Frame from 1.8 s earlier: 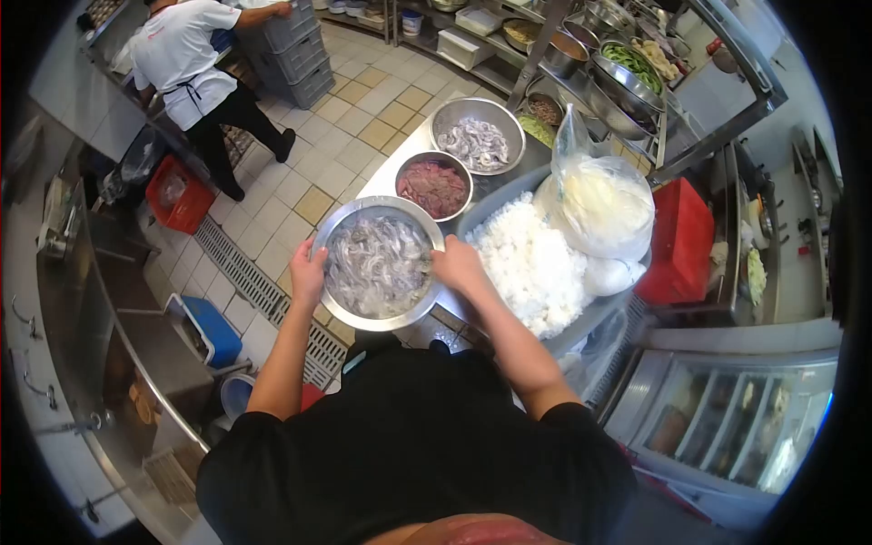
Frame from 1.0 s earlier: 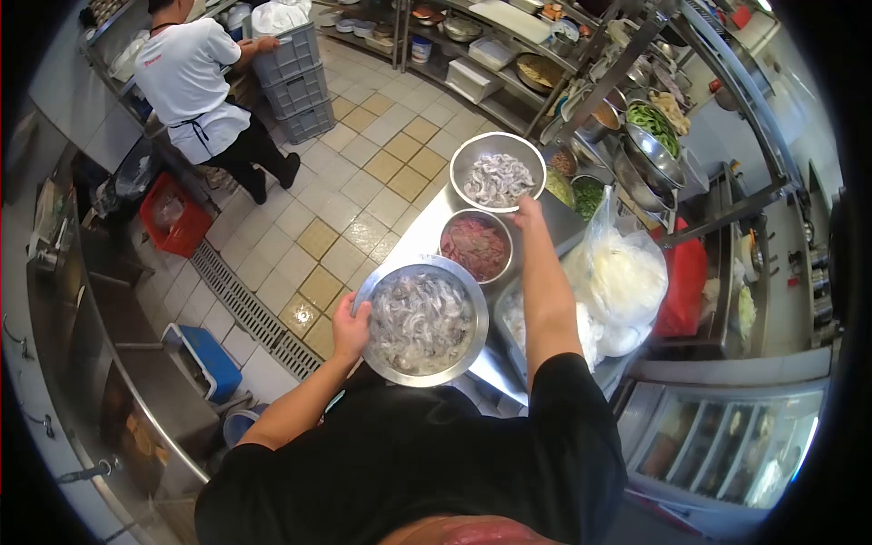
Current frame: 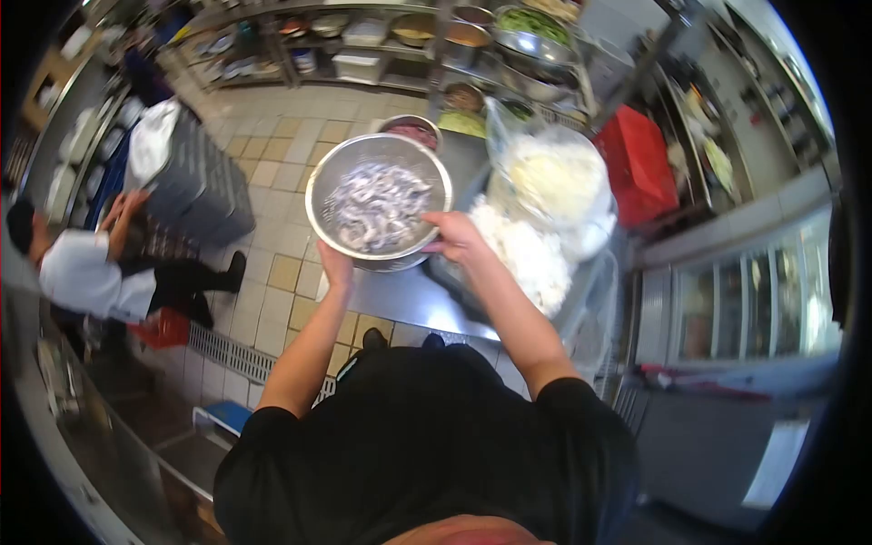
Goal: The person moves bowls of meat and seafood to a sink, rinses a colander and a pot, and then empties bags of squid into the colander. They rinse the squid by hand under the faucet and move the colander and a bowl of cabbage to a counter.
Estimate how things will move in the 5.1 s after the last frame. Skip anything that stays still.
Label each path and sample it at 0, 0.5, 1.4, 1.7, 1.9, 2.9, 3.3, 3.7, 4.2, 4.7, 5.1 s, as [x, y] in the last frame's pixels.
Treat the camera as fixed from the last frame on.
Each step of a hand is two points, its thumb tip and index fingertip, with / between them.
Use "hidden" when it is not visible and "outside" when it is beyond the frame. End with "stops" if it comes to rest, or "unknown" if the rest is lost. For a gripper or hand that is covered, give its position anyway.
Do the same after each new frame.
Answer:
left hand: [341, 235]/[336, 227] [316, 293]/[327, 300] [420, 344]/[419, 346] [458, 351]/[458, 353] [484, 364]/[478, 367] [586, 359]/[577, 360] [607, 308]/[601, 311] [628, 205]/[624, 208] [593, 180]/[590, 184] [570, 80]/[570, 84] [568, 65]/[565, 68]
right hand: [424, 215]/[419, 216] [434, 226]/[441, 242] [483, 477]/[480, 476] [535, 480]/[531, 479] [557, 483]/[550, 481] [682, 379]/[676, 383] [676, 365]/[674, 370] [678, 301]/[674, 304] [676, 226]/[675, 229] [647, 144]/[646, 149] [632, 135]/[630, 141]

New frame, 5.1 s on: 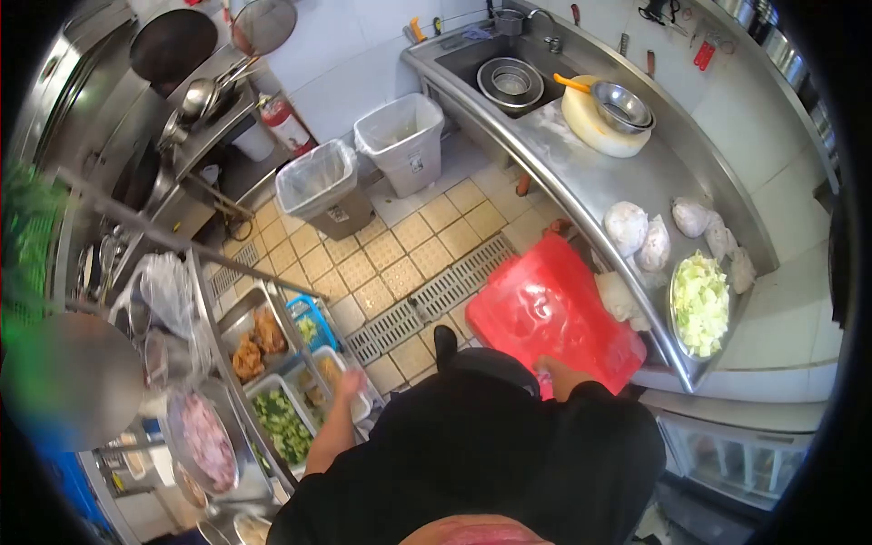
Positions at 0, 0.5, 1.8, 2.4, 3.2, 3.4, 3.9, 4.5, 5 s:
large steel colander: [510, 83] [510, 83] [510, 83] [510, 83] [508, 87] [509, 80] [510, 68] [522, 63] [501, 36]
small nested steel bowls: [510, 83] [510, 83] [510, 83] [510, 83] [510, 83] [516, 85] [517, 101] [509, 144] [508, 133]
left hand: [361, 369]/[363, 372] [339, 313]/[339, 317] [526, 41]/[525, 42] [549, 42]/[548, 47] [484, 79]/[481, 79] [488, 71]/[487, 73] [493, 53]/[495, 55] [513, 48]/[522, 51] [472, 25]/[471, 25]
right hand: [533, 369]/[534, 370] [474, 194]/[477, 206] [575, 94]/[575, 99] [576, 93]/[576, 96] [518, 49]/[514, 53] [520, 46]/[514, 48] [498, 77]/[502, 79] [498, 110]/[500, 119] [508, 103]/[519, 107]

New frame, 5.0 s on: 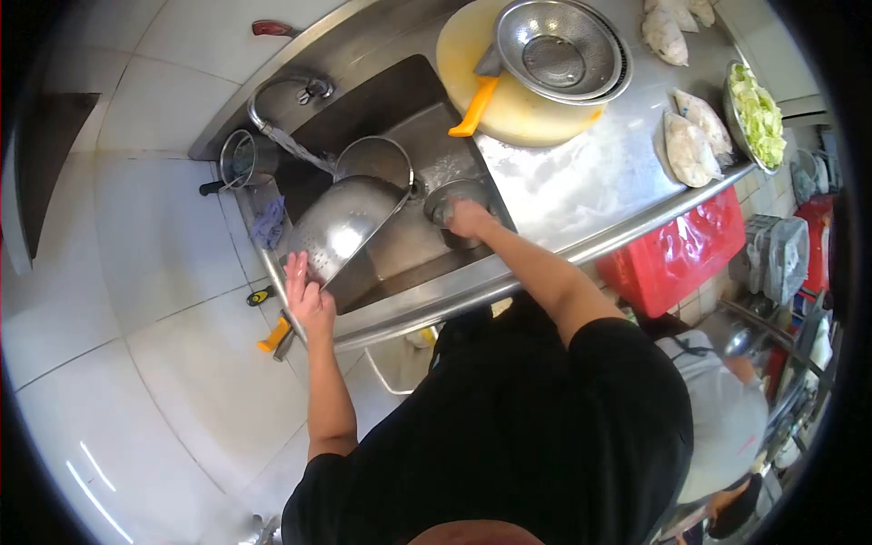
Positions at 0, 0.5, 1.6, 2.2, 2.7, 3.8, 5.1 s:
large steel colander: [343, 229] [482, 168] [665, 169] [650, 165] [638, 183] [614, 171] [595, 180]
nested steel strainer bowls: [561, 50] [561, 50] [561, 50] [561, 50] [561, 50] [554, 27] [394, 164]
left hand: [313, 288]/[314, 291] [368, 252]/[372, 250] [295, 104]/[301, 108] [311, 104]/[301, 87] [373, 216]/[375, 213] [532, 52]/[524, 50] [544, 79]/[544, 78]
right hand: [450, 222]/[452, 200] [549, 164]/[565, 128] [703, 222]/[702, 228] [658, 237]/[659, 233] [681, 241]/[691, 234] [675, 189]/[673, 182] [690, 62]/[699, 48]

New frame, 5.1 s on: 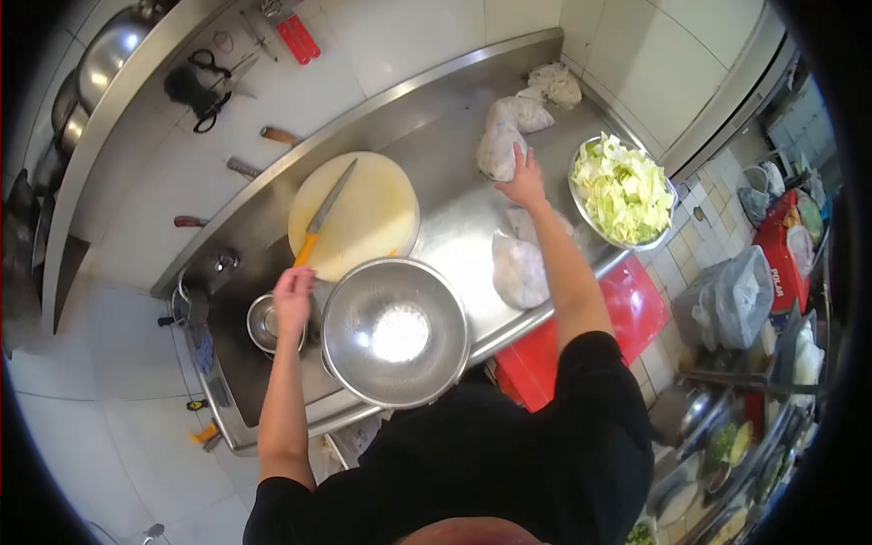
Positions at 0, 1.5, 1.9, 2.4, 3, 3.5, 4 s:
large squarish bag of squid: [500, 151] [454, 211] stops
small clear squid bag: [555, 84] [553, 84] [553, 90] [531, 130] [527, 168] [515, 170] [480, 158]
right hand: [506, 178]/[516, 156] [522, 89]/[541, 73] [536, 100]/[541, 88] [506, 146]/[514, 134] [494, 191]/[511, 157] [514, 180]/[517, 164] [495, 159]/[487, 145]

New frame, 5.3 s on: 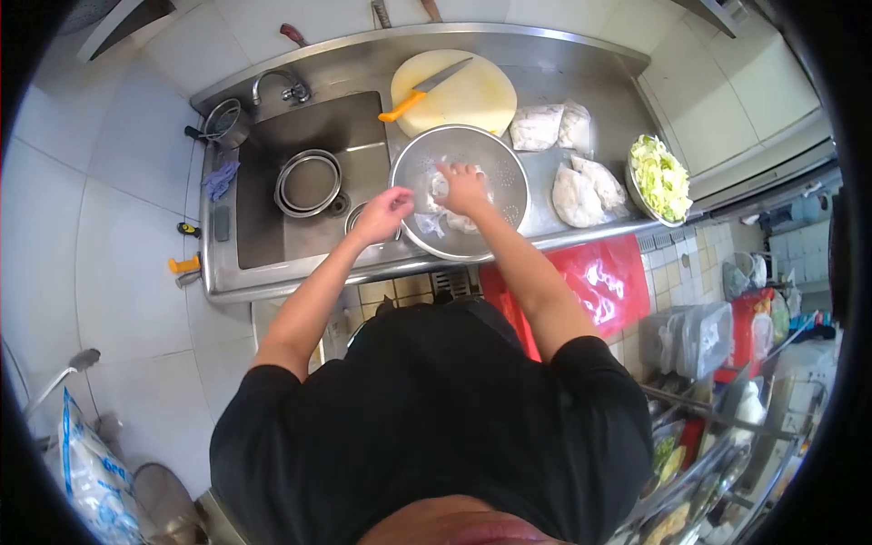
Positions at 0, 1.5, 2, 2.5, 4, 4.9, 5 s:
small clear squid bag: [450, 191] [435, 180] [454, 148] [463, 150] hidden hidden hidden
small clear squid bag: [461, 218] [472, 196] [472, 196] [472, 196] [459, 174] [466, 211] [469, 204]
left hand: [412, 210]/[411, 195] [415, 177]/[416, 169] [426, 142]/[425, 140] [439, 152]/[438, 147] [229, 321]/[219, 325] [446, 212]/[451, 207] [446, 199]/[450, 194]
right hand: [445, 188]/[447, 180] [458, 182]/[458, 181] [484, 134]/[486, 133] [474, 101]/[476, 102] [481, 157]/[478, 161] [478, 208]/[479, 205] [484, 197]/[486, 197]

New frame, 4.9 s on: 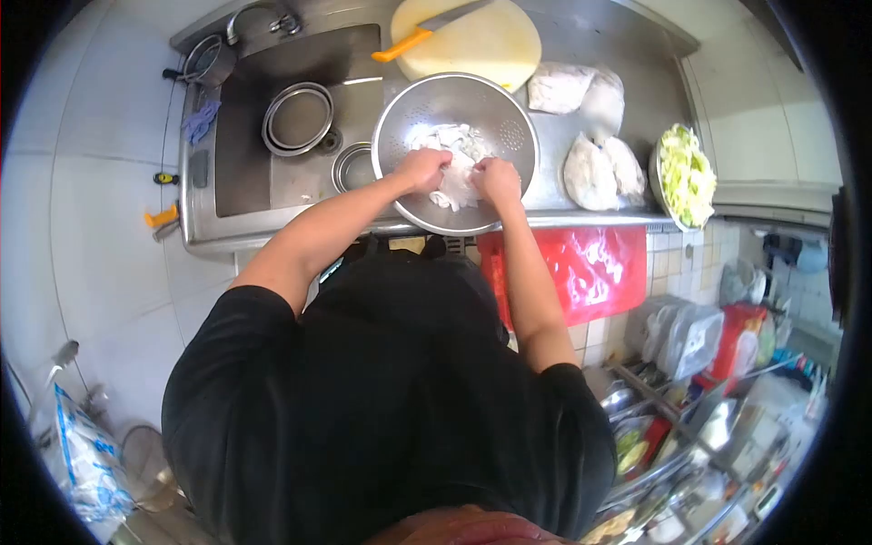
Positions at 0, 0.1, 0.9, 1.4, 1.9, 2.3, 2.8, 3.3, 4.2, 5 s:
small clear squid bag: [459, 180] [462, 175] [423, 114] [271, 135] [207, 296] hidden hidden hidden hidden hidden
plump clear bag of squid: [589, 173] [589, 173] [589, 173] [589, 173] [589, 173] [591, 176] [587, 154] [466, 142] [436, 160] [434, 159]
left hand: [438, 173]/[445, 168] [439, 160]/[444, 154] [432, 111]/[438, 116] [258, 132]/[266, 139] [193, 288]/[199, 282] [229, 262]/[218, 259] [300, 162]/[298, 143] [469, 154]/[479, 124] [433, 163]/[429, 154] [435, 161]/[433, 146]
right hand: [475, 174]/[477, 169] [484, 164]/[487, 163] [495, 107]/[497, 83] [489, 153]/[506, 129] [545, 143]/[551, 130] [580, 142]/[607, 135] [605, 171]/[611, 158] [473, 147]/[476, 124] [460, 163]/[452, 136] [456, 168]/[443, 141]

